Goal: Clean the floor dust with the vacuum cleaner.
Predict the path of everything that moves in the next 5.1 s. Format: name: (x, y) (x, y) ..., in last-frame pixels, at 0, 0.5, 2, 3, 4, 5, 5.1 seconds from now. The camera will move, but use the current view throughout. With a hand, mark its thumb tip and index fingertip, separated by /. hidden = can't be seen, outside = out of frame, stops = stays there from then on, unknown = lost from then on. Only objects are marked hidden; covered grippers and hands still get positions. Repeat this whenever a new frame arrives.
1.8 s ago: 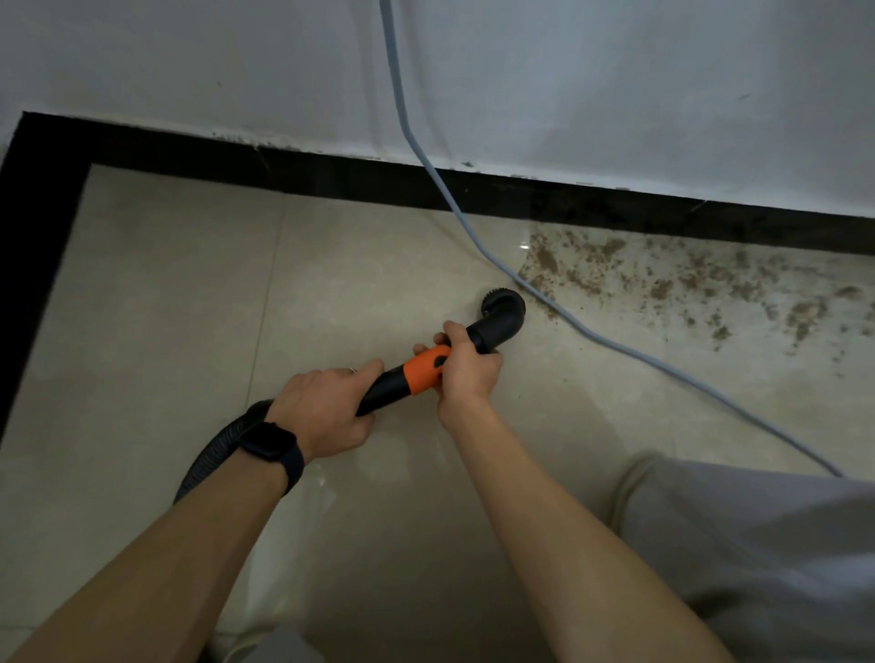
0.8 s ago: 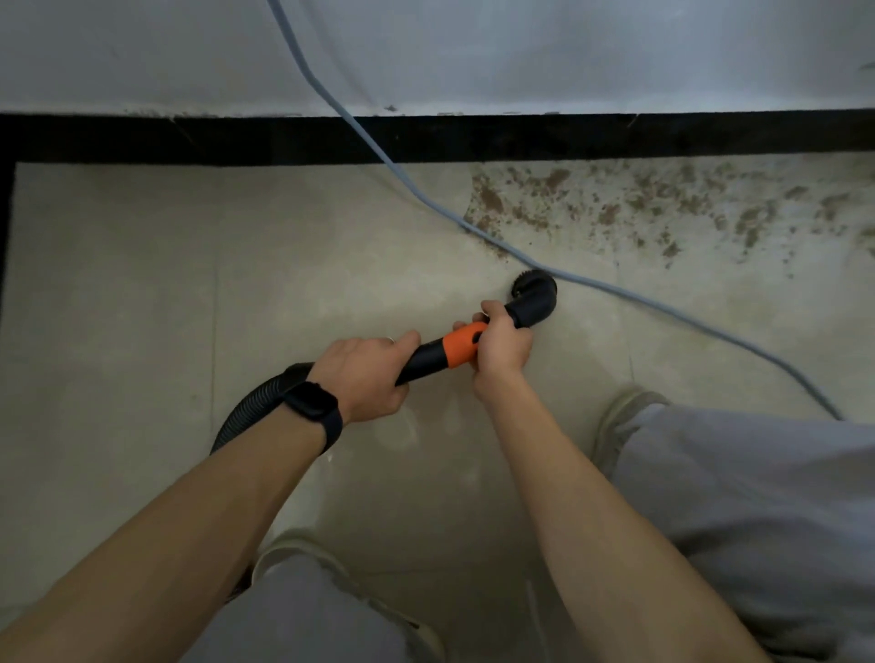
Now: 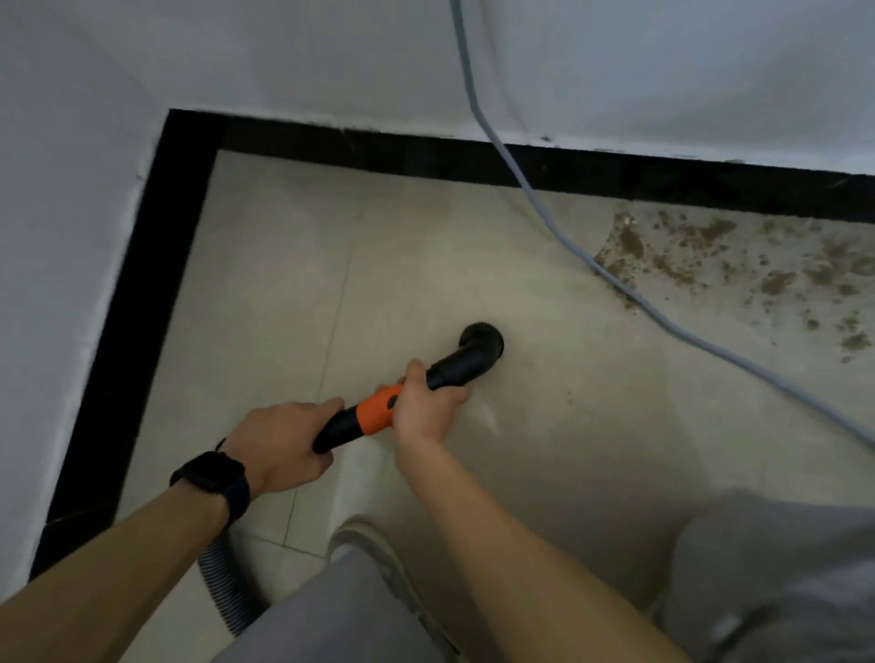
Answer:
black vacuum hose wand with orange collar and brush nozzle: (377, 410) (463, 457) hidden hidden hidden hidden hidden
left hand: (329, 446)/(336, 424) (397, 470)/(410, 444) unknown
right hand: (409, 363)/(431, 381) (485, 428)/(488, 433) unknown

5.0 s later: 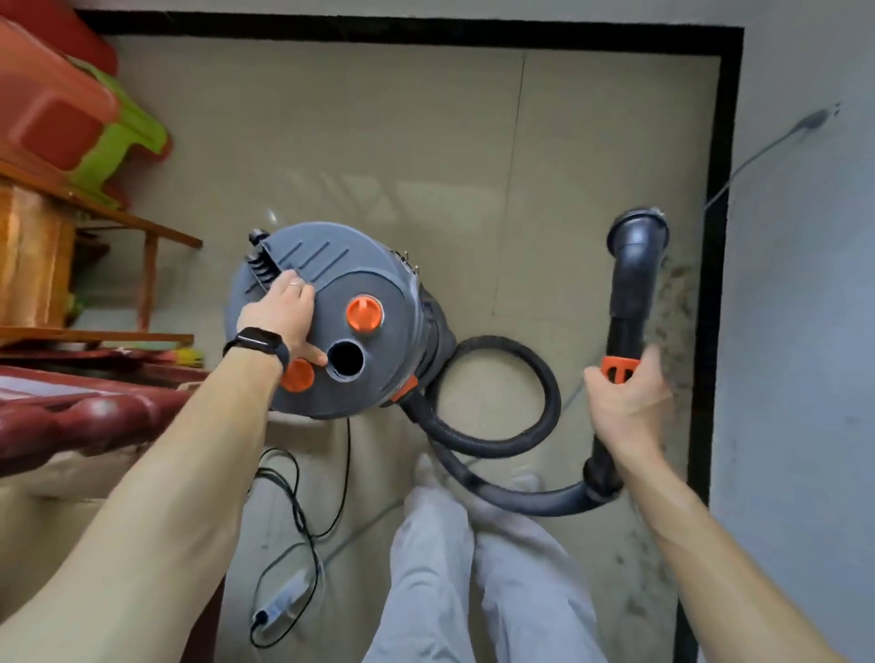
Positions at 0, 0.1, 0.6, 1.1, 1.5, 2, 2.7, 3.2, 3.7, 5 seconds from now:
black vacuum hose wand with orange collar and brush nozzle: (619, 369) (597, 397) (780, 537) outside (832, 503) (694, 381) (655, 331) (637, 319) (617, 282) (680, 295)
grey and orange vacuum cleaner canister: (335, 321) (339, 344) (318, 427) (303, 349) stops
grey power cord: (588, 387) (588, 387) (588, 387) (588, 387) (588, 387) (588, 387) (639, 305) (601, 274) (574, 259) (588, 266)
left hand: (327, 362)/(304, 290) (326, 386)/(311, 308) (328, 438)/(324, 377) (702, 630)/(717, 574) (721, 557)/(711, 532) (613, 382)/(615, 373) (610, 312)/(619, 299) (567, 285)/(576, 268) (548, 272)/(557, 255) (584, 294)/(579, 273)
right hand: (593, 369)/(615, 364) (569, 393)/(592, 389) (744, 518)/(780, 513) (845, 580)/outside (802, 479)/(833, 494) (671, 372)/(683, 374) (639, 333)/(644, 330) (627, 309)/(633, 312) (607, 278)/(613, 280) (672, 295)/(692, 291)

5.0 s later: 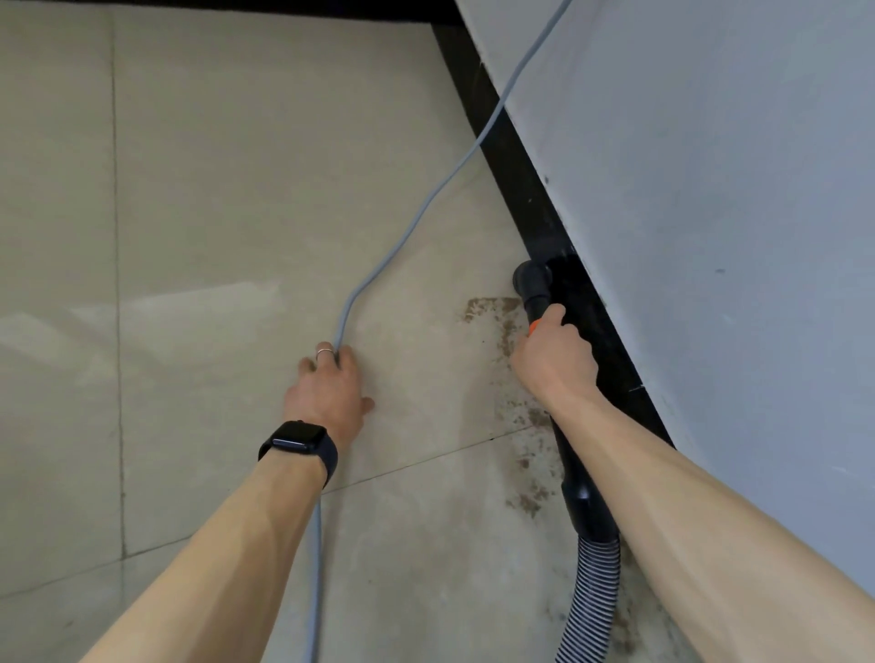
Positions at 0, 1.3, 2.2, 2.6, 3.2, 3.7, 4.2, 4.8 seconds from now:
black vacuum hose wand with orange collar and brush nozzle: (541, 331) (462, 367) (432, 402) (425, 385) (478, 355) (509, 345) (522, 346) (459, 397)
grey power cord: (342, 331) (363, 327) stops
left hand: (367, 394)/(340, 355) (490, 523)/(466, 489) (422, 547)/(408, 524) (424, 535)/(428, 538) (481, 496)/(485, 501) (510, 481)/(515, 484) (513, 479)/(508, 468) (450, 563)/(456, 563)
right hand: (530, 336)/(557, 316) (444, 357)/(442, 371) (413, 408)/(410, 415) (403, 389)/(418, 399) (447, 355)/(462, 369) (480, 349)/(487, 366) (489, 343)/(494, 359) (429, 396)/(441, 406)

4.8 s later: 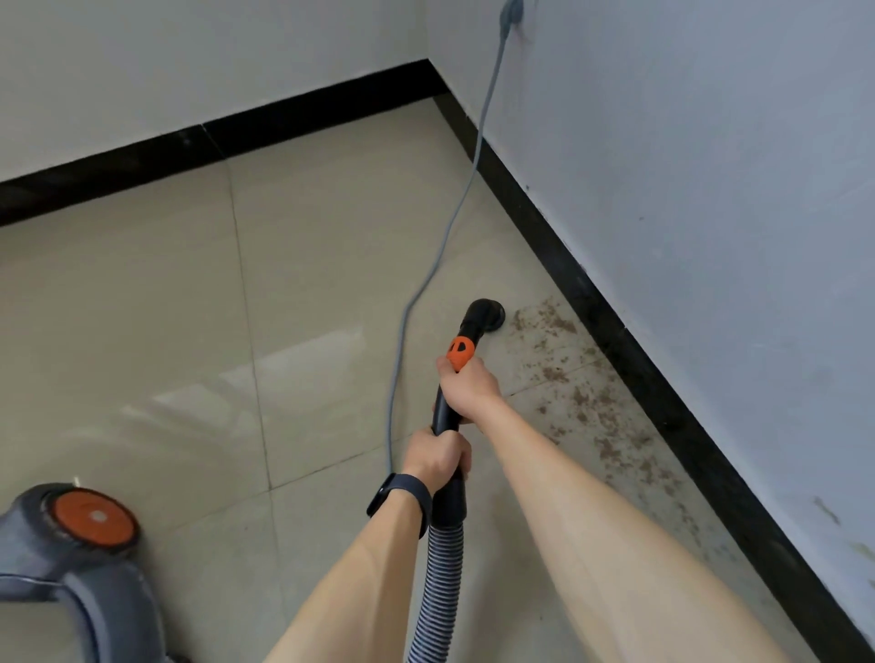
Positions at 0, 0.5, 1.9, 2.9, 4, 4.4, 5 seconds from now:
black vacuum hose wand with orange collar and brush nozzle: (461, 353) (467, 358) (525, 335) (463, 356) (507, 352) (524, 349) (505, 359)
left hand: (463, 462)/(466, 460) (477, 464)/(480, 465) (514, 428)/(498, 412) (442, 454)/(431, 432) (500, 448)/(489, 427) (518, 446)/(504, 428) (479, 455)/(466, 434)
right hand: (442, 358)/(460, 370) (453, 363)/(470, 371) (505, 340)/(525, 348) (439, 366)/(457, 365) (485, 361)/(506, 358) (501, 358)/(522, 354) (480, 368)/(498, 366)

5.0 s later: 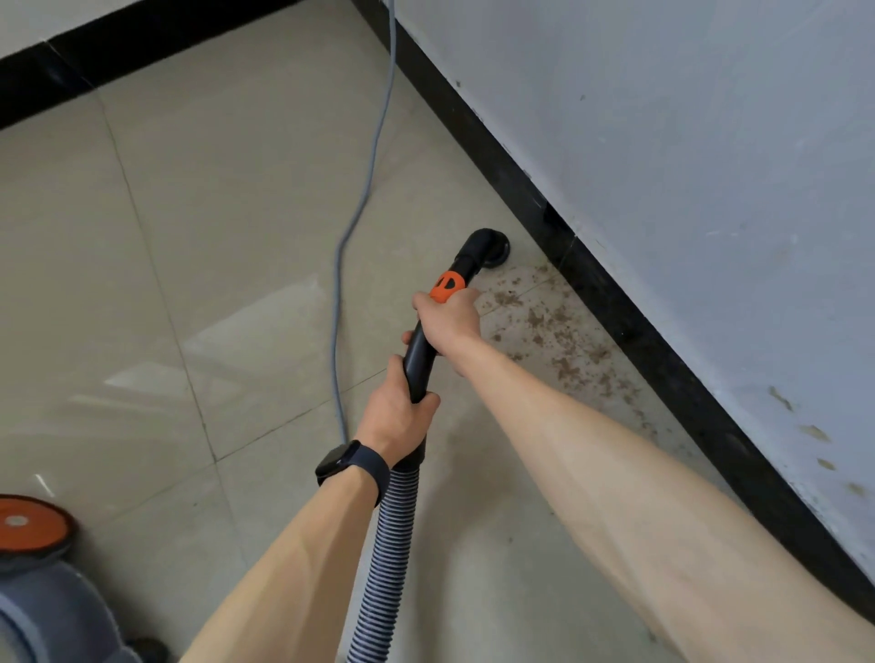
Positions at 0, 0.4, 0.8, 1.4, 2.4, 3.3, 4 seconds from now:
black vacuum hose wand with orange collar and brush nozzle: (447, 287) (363, 342) (353, 375) (422, 337) (482, 304) (358, 394) (409, 407)
left hand: (430, 394)/(413, 373) (359, 461)/(346, 437) (362, 495)/(348, 469) (436, 447)/(421, 429) (490, 408)/(478, 394) (380, 519)/(367, 501) (448, 529)/(430, 507)
right hand: (421, 300)/(441, 296) (337, 360)/(362, 354) (335, 398)/(357, 388) (399, 357)/(421, 347) (463, 317)/(486, 310) (329, 413)/(361, 400) (390, 430)/(413, 411)

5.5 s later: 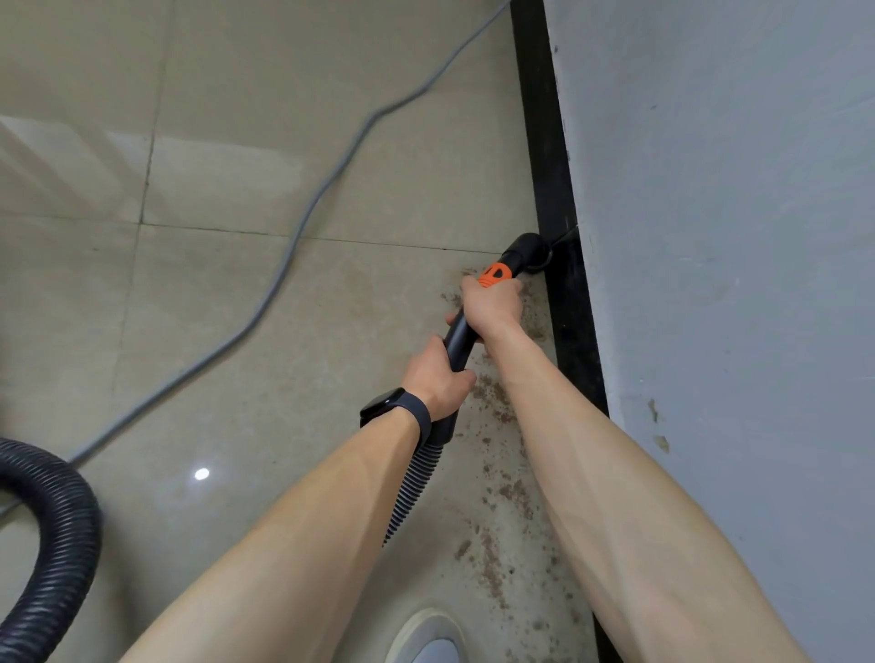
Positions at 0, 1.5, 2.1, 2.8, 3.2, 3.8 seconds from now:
black vacuum hose wand with orange collar and brush nozzle: (495, 278) (345, 300) (402, 309) (365, 314) (360, 313) (380, 308)
left hand: (468, 374)/(452, 358) (316, 419)/(308, 395) (332, 326)/(342, 341) (390, 291)/(382, 303) (380, 322)/(368, 287) (396, 323)/(389, 292)
right hand: (472, 284)/(494, 285) (321, 311)/(348, 309) (368, 314)/(403, 315) (300, 413)/(324, 422) (306, 419)/(336, 427) (347, 429)/(367, 426)

